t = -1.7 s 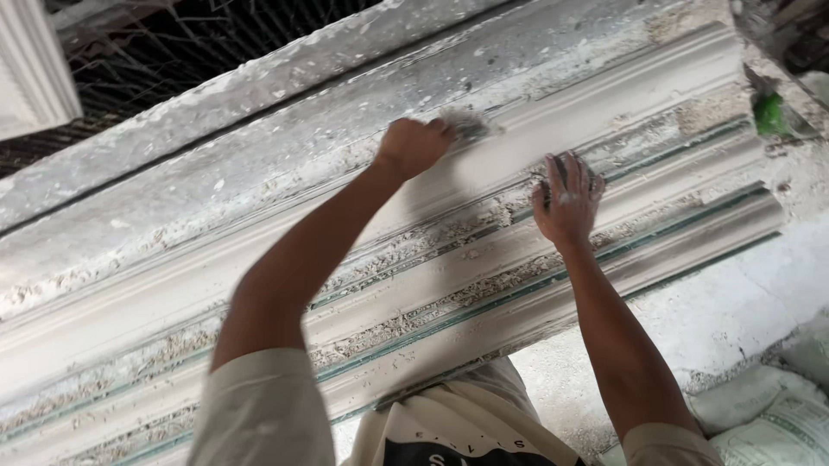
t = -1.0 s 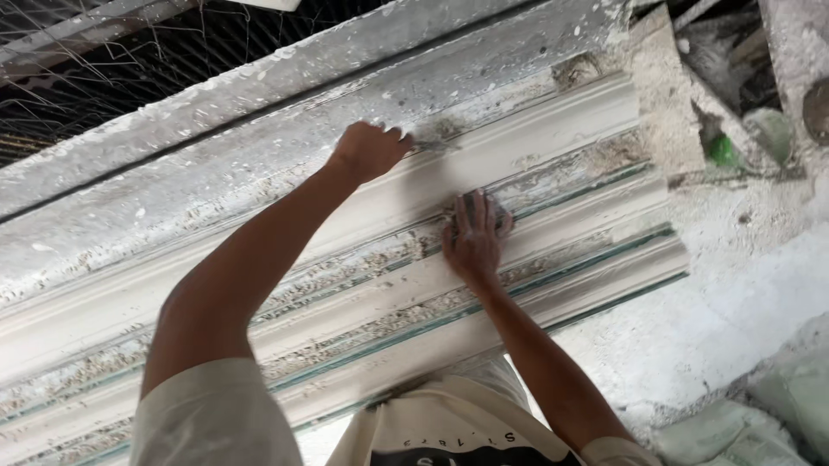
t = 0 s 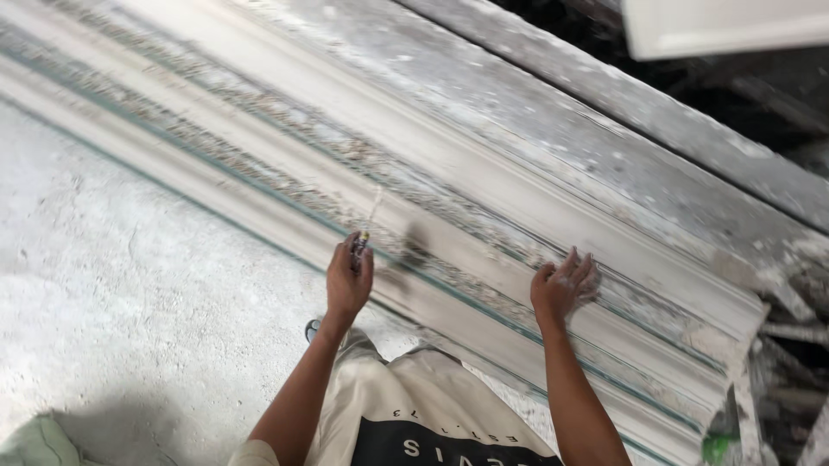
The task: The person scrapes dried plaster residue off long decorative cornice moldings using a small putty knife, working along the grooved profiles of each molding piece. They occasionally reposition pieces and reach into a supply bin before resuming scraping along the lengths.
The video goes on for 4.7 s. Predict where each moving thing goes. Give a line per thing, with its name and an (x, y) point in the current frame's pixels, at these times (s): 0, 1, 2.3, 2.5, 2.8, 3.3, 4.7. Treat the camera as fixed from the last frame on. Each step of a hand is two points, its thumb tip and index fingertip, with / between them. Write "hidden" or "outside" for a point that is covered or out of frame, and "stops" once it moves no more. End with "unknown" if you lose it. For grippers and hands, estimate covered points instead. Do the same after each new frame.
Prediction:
small putty knife: (364, 233) (106, 242) (2, 120) (8, 102) outside outside outside
left hand: (366, 252)/(358, 236) (116, 255)/(121, 257) outside/(7, 133) (16, 103)/(18, 108) outside outside outside
right hand: (548, 263)/(575, 246) (181, 165)/(182, 159) (48, 75)/(65, 89) (35, 71)/(52, 83) (69, 67)/(84, 75) (106, 30)/(121, 26) (141, 47)/(153, 28)

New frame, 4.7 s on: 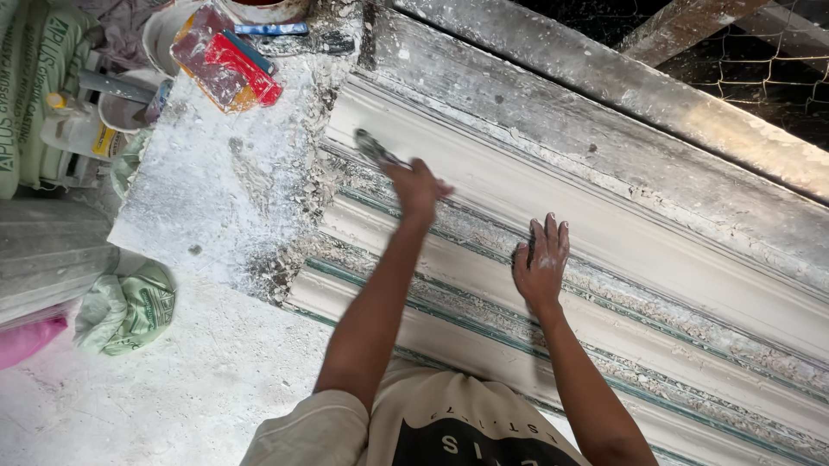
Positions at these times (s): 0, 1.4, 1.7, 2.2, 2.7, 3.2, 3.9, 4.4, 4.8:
small putty knife: (381, 154) (348, 175) (344, 147) (371, 152) (407, 169) (465, 193) (483, 199) (523, 223) (589, 251)
left hand: (418, 162)/(382, 165) (335, 199)/(335, 175) (317, 160)/(331, 153) (338, 159)/(354, 155) (380, 174)/(392, 172) (447, 197)/(452, 198) (461, 206)/(465, 200) (497, 227)/(508, 222) (562, 256)/(571, 252)
right hand: (524, 244)/(533, 222) (509, 272)/(516, 247) (521, 291)/(539, 270) (518, 267)/(555, 259) (499, 269)/(550, 260) (490, 267)/(545, 259) (491, 277)/(530, 262) (662, 309)/(687, 301) (656, 306)/(684, 293)

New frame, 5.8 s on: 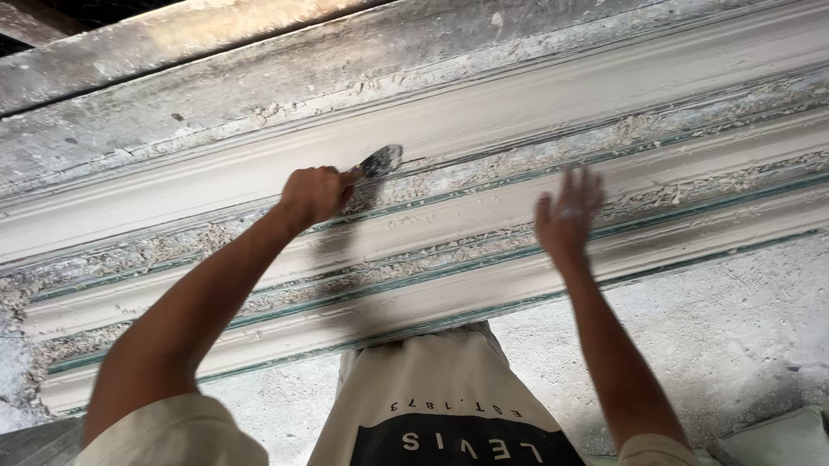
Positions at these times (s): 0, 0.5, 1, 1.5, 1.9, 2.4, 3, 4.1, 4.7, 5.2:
small putty knife: (370, 167) (422, 154) (522, 126) (501, 129) (514, 132) (573, 119) (662, 95) (705, 92) (766, 75) (760, 78)
left hand: (350, 191)/(360, 176) (401, 176)/(408, 165) (502, 143)/(504, 134) (486, 149)/(491, 137) (503, 152)/(506, 136) (556, 139)/(558, 128) (645, 117)/(646, 104) (692, 110)/(692, 100) (739, 95)/(745, 86) (749, 98)/(755, 89)
right hand: (545, 191)/(571, 165) (575, 193)/(590, 170) (555, 196)/(571, 173) (732, 152)/(752, 129) (728, 156)/(743, 133) (724, 158)/(741, 135) (726, 173)/(742, 146) outside outside outside

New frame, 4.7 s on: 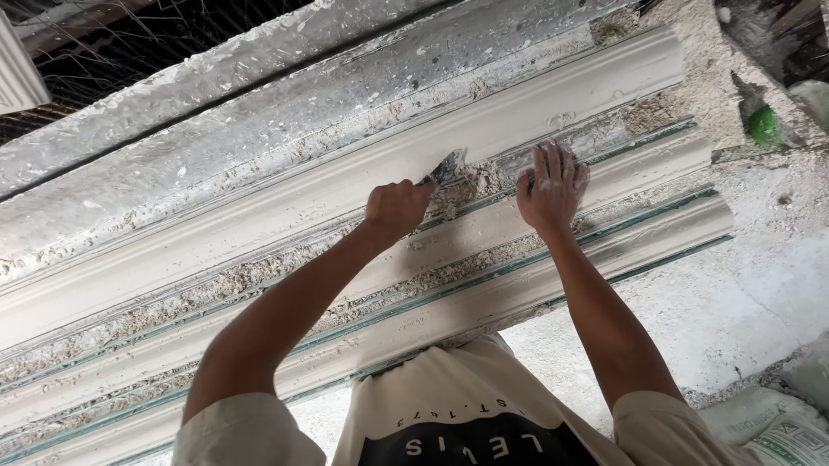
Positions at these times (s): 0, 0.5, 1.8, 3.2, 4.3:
small putty knife: (439, 173) (436, 176) (474, 170) (308, 340) outside
left hand: (416, 196)/(427, 184) (427, 198)/(438, 185) (470, 193)/(470, 191) (322, 361)/(301, 348) outside/(52, 465)
right hand: (523, 172)/(536, 144) (525, 171)/(536, 147) (529, 171)/(538, 147) (367, 269)/(365, 256) (87, 412)/(93, 406)

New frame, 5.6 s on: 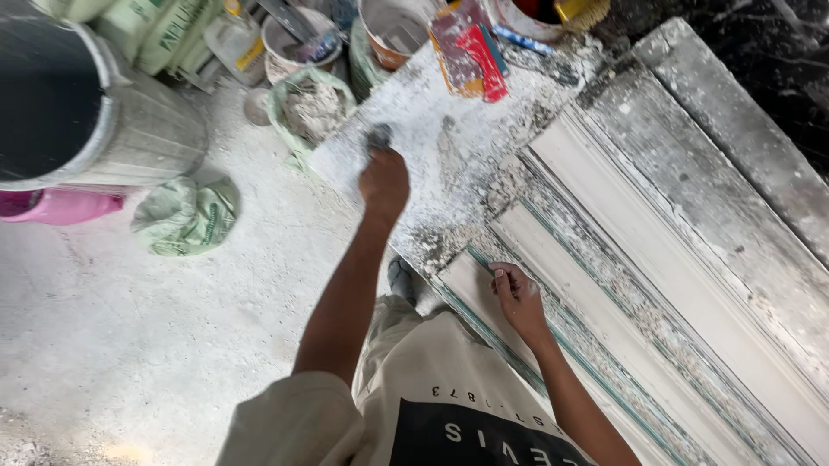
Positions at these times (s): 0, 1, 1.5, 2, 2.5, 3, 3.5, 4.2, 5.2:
small putty knife: (380, 145) (540, 226) (590, 199) (588, 211) (602, 218) (572, 171) (562, 161) (554, 147) (558, 129)
left hand: (391, 150)/(371, 141) (535, 251)/(550, 230) (572, 209)/(587, 186) (564, 208)/(562, 201) (578, 210)/(574, 202) (537, 166)/(538, 138) (534, 175)/(533, 143) (534, 174)/(533, 142) (531, 169)/(531, 144)
right hand: (498, 272)/(491, 269) (509, 284)/(548, 246) (591, 220)/(599, 203) (592, 224)/(594, 211) (605, 229)/(606, 213) (580, 189)/(571, 180) (576, 176)/(571, 175) (566, 164)/(555, 176) (577, 142)/(562, 143)

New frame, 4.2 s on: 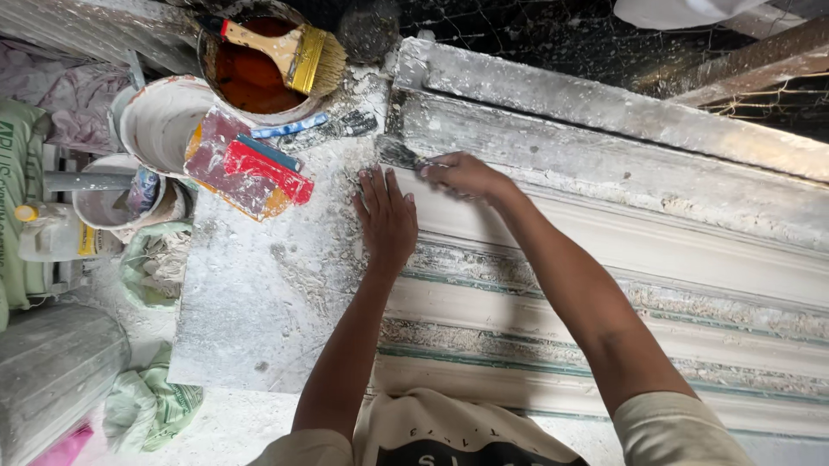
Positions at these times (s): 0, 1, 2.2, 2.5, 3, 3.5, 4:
small putty knife: (412, 159) (399, 151) (379, 148) (472, 170) (410, 150) (475, 170) (521, 187)
left hand: (410, 197)/(389, 171) (403, 198)/(388, 174) (373, 159)/(364, 150) (464, 178)/(456, 171) (405, 161)/(390, 151) (461, 175)/(474, 159) (497, 183)/(512, 181)
right hand: (432, 172)/(433, 180) (422, 160)/(415, 155) (593, 280)/(606, 263) (593, 278)/(605, 261) stops

